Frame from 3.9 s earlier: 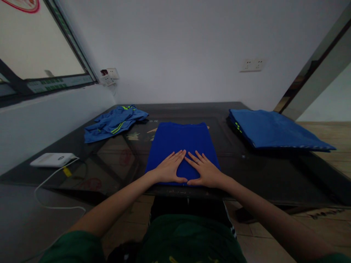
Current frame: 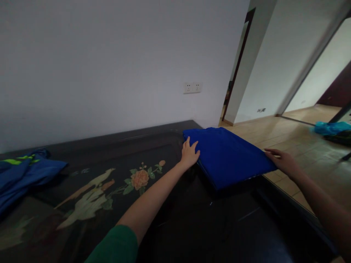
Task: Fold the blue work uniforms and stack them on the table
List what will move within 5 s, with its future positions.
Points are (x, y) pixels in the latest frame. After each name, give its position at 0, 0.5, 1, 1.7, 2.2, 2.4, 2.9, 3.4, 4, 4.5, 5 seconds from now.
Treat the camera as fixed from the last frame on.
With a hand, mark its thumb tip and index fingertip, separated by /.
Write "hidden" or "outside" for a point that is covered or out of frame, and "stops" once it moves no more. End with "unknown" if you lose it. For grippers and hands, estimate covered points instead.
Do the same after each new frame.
blue work shirt with neon stripes: (22, 174) (22, 174) (22, 174) (23, 198) (94, 196) (116, 206) (127, 217) (130, 215) (127, 223) (126, 225) (128, 222)
left hand: (200, 152)/(199, 143) (191, 179)/(194, 170) unknown
right hand: (264, 153)/(262, 152) (247, 155)/(244, 151) (152, 244)/(145, 238) (151, 248)/(146, 239) (145, 261)/(134, 251) outside/(124, 260) outside outside (133, 239)/(138, 217) outside/(118, 247) outside

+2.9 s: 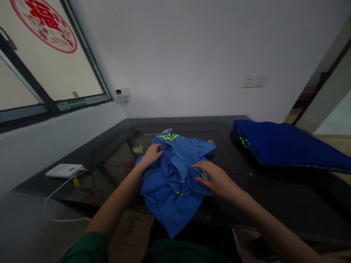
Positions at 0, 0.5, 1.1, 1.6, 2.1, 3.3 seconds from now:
blue work shirt with neon stripes: (175, 174) (177, 174) (176, 177) (175, 177) (174, 177) (179, 181)
left hand: (164, 151)/(166, 147) (158, 148)/(159, 146) (152, 159)/(154, 159) (148, 184)/(146, 178) (138, 175)/(139, 174) (148, 173)/(154, 169)
right hand: (197, 180)/(191, 169) (203, 150)/(206, 154) (211, 144)/(211, 141) (200, 162)/(196, 155) (206, 168)/(203, 168) (214, 179)/(204, 173)

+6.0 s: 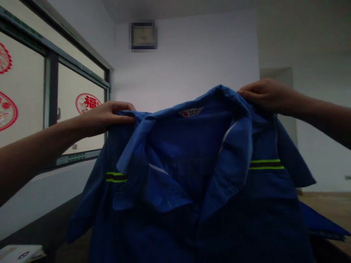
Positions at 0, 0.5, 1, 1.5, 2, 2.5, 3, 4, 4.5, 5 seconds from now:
blue work shirt with neon stripes: (195, 205) (182, 217) (179, 254) (177, 257) (178, 259) (178, 259) (178, 258) (177, 256) stops
right hand: (232, 92)/(242, 105) (221, 109)/(221, 112) (201, 192)/(198, 192) (185, 196)/(188, 193) (185, 192)/(186, 193) (190, 192)/(188, 191) (185, 190)/(184, 190) (183, 197)/(183, 197) (179, 204)/(179, 198) (192, 195)/(190, 193)

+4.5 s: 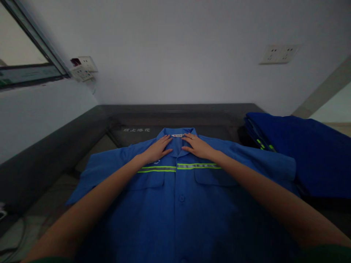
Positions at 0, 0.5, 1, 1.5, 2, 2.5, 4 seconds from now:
blue work shirt with neon stripes: (179, 198) (179, 198) (179, 198) (177, 195) (177, 195) (177, 195) (178, 190)
left hand: (172, 150)/(173, 140) (155, 140)/(157, 133) (138, 139)/(138, 140) (140, 139)/(140, 136) (157, 146)/(158, 139) (155, 143)/(155, 136) (151, 131)/(151, 132)
right hand: (183, 147)/(182, 139) (201, 136)/(199, 133) (212, 136)/(211, 137) (208, 136)/(207, 133) (194, 146)/(194, 137) (199, 139)/(199, 132) (206, 128)/(205, 129)

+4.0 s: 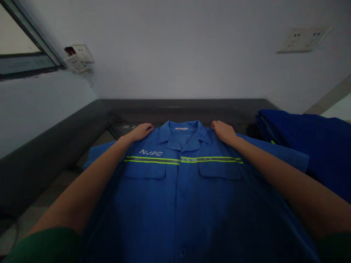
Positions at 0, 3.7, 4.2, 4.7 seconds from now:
blue work shirt with neon stripes: (182, 194) (183, 237) (172, 242) (186, 243)
left hand: (152, 129)/(153, 130) outside unknown
right hand: (213, 127)/(212, 128) outside (95, 177)/(96, 166) (133, 146)/(135, 146)

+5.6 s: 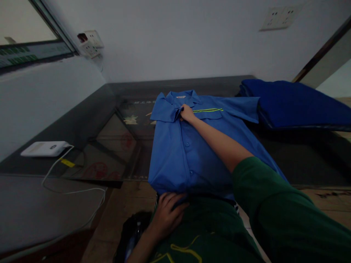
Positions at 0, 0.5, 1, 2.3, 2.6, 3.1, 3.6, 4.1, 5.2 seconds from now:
blue work shirt with neon stripes: (195, 145) (193, 145) (190, 136) (190, 132) (190, 127) (191, 129) (191, 135) stops
left hand: (179, 213)/(186, 209) (170, 192)/(166, 190) (134, 142)/(136, 144) (170, 97)/(169, 100) (170, 98)/(170, 101) (169, 95)/(169, 95) (172, 106)/(171, 102) (172, 100)/(169, 96) (179, 117)/(178, 118)
right hand: (180, 111)/(179, 110) (179, 114)/(177, 111) (177, 112)/(169, 109) (193, 112)/(194, 114) (191, 109)/(188, 105) (195, 111)/(192, 109) (179, 116)/(176, 117) (180, 119)/(177, 119) (185, 123)/(182, 123)

